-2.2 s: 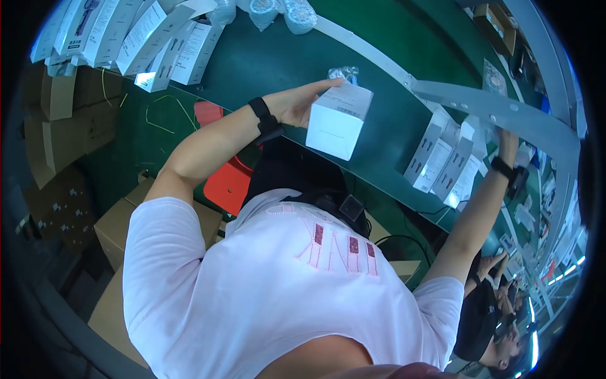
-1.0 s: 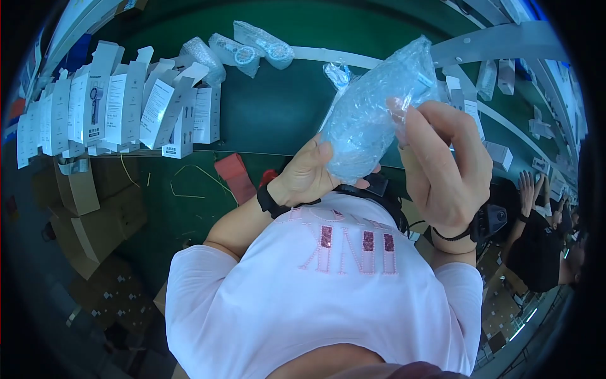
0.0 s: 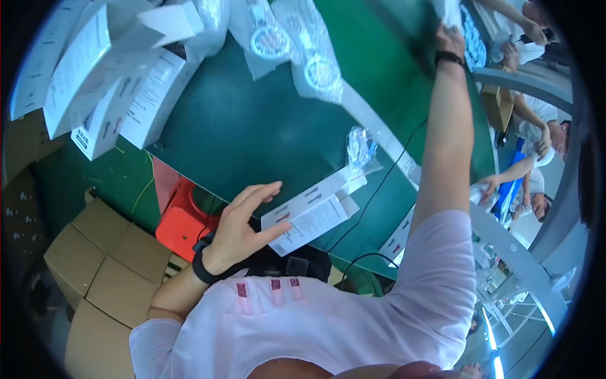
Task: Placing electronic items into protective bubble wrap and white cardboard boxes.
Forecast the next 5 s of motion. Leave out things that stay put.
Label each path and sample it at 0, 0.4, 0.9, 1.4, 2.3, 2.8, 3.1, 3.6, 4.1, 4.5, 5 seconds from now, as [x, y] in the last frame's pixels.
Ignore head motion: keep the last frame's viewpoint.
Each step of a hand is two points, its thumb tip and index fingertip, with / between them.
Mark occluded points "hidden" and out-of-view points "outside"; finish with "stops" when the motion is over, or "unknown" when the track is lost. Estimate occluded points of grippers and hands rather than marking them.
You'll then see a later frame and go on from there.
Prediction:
white cardboard product box: [311, 214] [342, 187] [277, 224] [247, 195] [355, 283] [341, 327] [336, 326] [334, 326] [340, 346] [352, 355] [221, 216]
bubble-wrapped blue fan: [311, 49] [311, 49] [311, 49] [403, 94] [503, 367] [477, 333] [459, 321] outside [444, 357] [404, 358] [229, 200]
left hand: [289, 228]/[283, 183] [351, 205]/[331, 174] [277, 192]/[286, 203] [211, 169]/[243, 162] [388, 315]/[380, 272] [408, 327]/[398, 293] [405, 326]/[388, 292] [404, 324]/[392, 289] [405, 357]/[406, 307] outside/[411, 323] [168, 189]/[232, 158]
right hand: [447, 26]/[451, 27] [379, 129]/[406, 110] [316, 46]/[368, 20] [395, 110]/[394, 74] unknown

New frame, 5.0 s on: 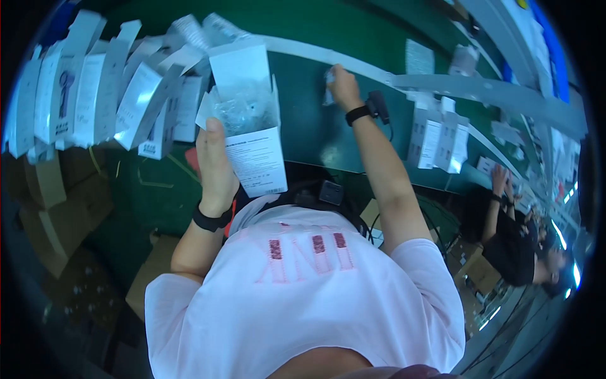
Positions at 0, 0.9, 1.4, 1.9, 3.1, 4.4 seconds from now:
white cardboard product box: [250, 142] [374, 209] [393, 215] [413, 207] [394, 132] [482, 191]
left hand: [215, 117]/[240, 104] [390, 194]/[385, 128] [390, 199]/[400, 160] [403, 200]/[416, 160] [381, 143]/[391, 113] [426, 113]/[409, 76]
right hand: [330, 81]/[341, 67] [436, 179]/[422, 168] [428, 202]/[429, 158] [432, 196]/[428, 175] [499, 177]/[494, 172] [475, 196]/[473, 184]

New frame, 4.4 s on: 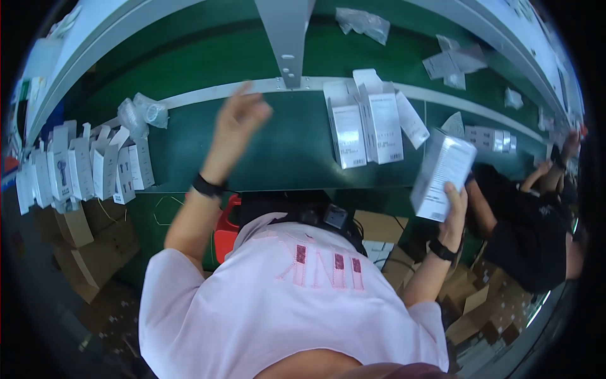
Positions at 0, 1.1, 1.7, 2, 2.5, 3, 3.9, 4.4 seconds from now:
white cardboard product box: hidden [185, 120] [203, 147] [205, 148] [193, 158] stops
bubble-wrapped blue fan: [363, 25] [363, 25] [363, 25] [341, 15] [409, 129] [339, 124] [314, 158] [314, 173]
left hand: [269, 111]/[250, 81] [191, 135]/[147, 125] [189, 133]/[208, 141] [211, 167]/[192, 151] [293, 188]/[306, 139] [228, 228]/[233, 186] [152, 233]/[200, 186] [190, 249]/[211, 216]
right hand: [443, 185]/[443, 168] [357, 82]/[398, 44] [386, 19]/[404, 4] [335, 30]/[339, 9] [377, 132]/[365, 125] [206, 235]/[172, 218] [142, 223]/[119, 217] [155, 228]/[136, 200]

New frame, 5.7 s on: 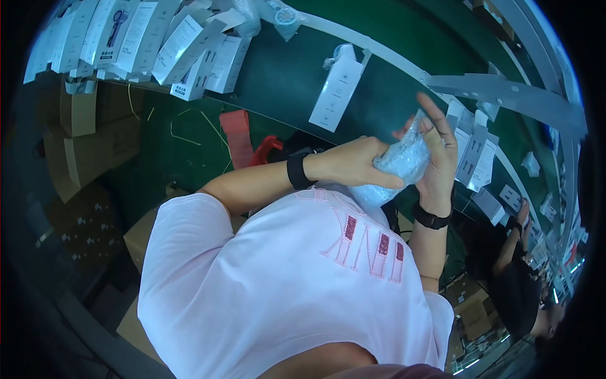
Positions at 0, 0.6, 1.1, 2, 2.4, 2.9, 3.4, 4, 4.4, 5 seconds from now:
white cardboard product box: [338, 93] [337, 94] [392, 120] [376, 134] [300, 142] [284, 103] [290, 114] [271, 68] [306, 115] [342, 120]
bubble-wrapped blue fan: [396, 166] [430, 88] [452, 82] [421, 107] [347, 104] [306, 101] [314, 121] [296, 54] hidden hidden
small plastic accessory bag: [336, 57] [336, 57] [336, 57] [336, 57] [336, 57] [336, 57] [336, 57] outside [310, 72] hidden
left hand: [398, 188]/[392, 174] [349, 90]/[323, 74] [374, 146]/[369, 94] [378, 151]/[384, 92] [321, 149]/[330, 106] [299, 138]/[291, 84] [291, 145]/[288, 97] [285, 97]/[270, 49] [322, 133]/[327, 65] [340, 150]/[369, 104]
right hand: [420, 128]/[420, 95] [470, 75]/[465, 72] [498, 77]/[493, 65] [443, 72]/[433, 63] [355, 102]/[352, 80] [301, 112]/[297, 91] [325, 108]/[324, 95] outside [342, 81]/[338, 76] [369, 110]/[382, 63]

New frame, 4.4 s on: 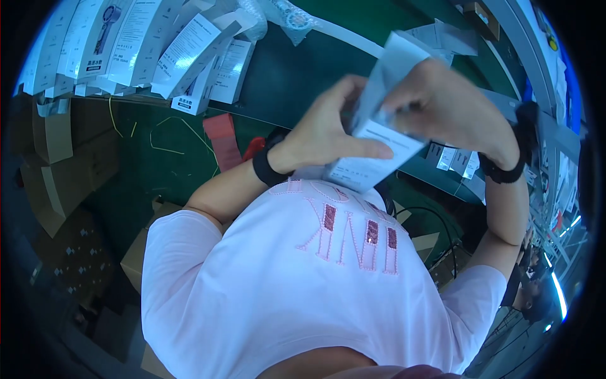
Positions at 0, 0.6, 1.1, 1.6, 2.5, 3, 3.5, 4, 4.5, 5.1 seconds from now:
white cardboard product box: [374, 147] [414, 152] [413, 157] [497, 182] [511, 192] [488, 172] [498, 173] stops
white cardboard product box: hidden [433, 28] [433, 28] [433, 28] [348, 89] [340, 86] stops
bubble-wrapped blue fan: hidden [433, 44] [433, 44] [433, 44] [433, 44] [433, 44] [398, 16] [436, 88] [414, 90] [403, 42]
left hand: [383, 160]/[373, 90] [396, 173]/[417, 133] [404, 156]/[410, 100] [402, 38]/outside [367, 70]/[336, 70] [370, 68]/[349, 18] outside [381, 57]/[399, 58] [388, 98]/[422, 122] [346, 27]/[332, 9]
right hand: [404, 116]/[398, 110] [426, 143]/[420, 91] [422, 151]/[420, 128] [504, 194]/[514, 192] [516, 194]/[521, 205] [494, 173]/[500, 180] [461, 174]/[463, 155] [448, 98]/[466, 78] [407, 68]/[431, 42] [434, 44]/[428, 36]

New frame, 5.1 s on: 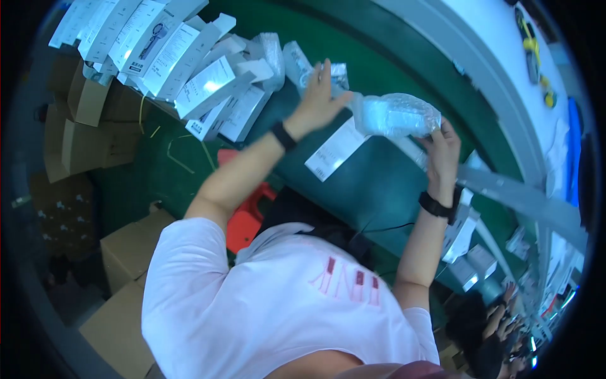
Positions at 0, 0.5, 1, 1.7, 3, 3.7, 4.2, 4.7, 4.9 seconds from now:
white cardboard product box: [336, 150] [336, 150] [336, 150] [336, 150] [336, 150] [355, 193] [341, 234] [279, 162] [298, 176]
bubble-wrapped blue fan: [396, 116] [433, 32] [431, 43] hidden hidden hidden hidden hidden hidden
small plastic accessory bag: [336, 76] [345, 83] [382, 90] [407, 192] [407, 192] [407, 192] [389, 179] [378, 171] [374, 179]
bubble-wrapped blue fan: [480, 180] [480, 180] [480, 180] hidden [388, 174] [457, 164] [393, 181] [269, 132] [273, 122]
left hand: [348, 95]/[342, 76] [326, 80]/[331, 69] [375, 88]/[382, 85] [467, 153]/[478, 142] [345, 221]/[362, 190] [361, 151]/[366, 158] [361, 182]/[371, 190] [259, 125]/[278, 124] [285, 127]/[308, 131]
right hand: [427, 119]/[425, 111] [431, 44]/[431, 43] [437, 58]/[437, 58] [430, 244]/[432, 232] [426, 215]/[455, 135] [501, 191]/[497, 175] [400, 183]/[392, 171] [375, 177]/[368, 163] [384, 181]/[383, 174]

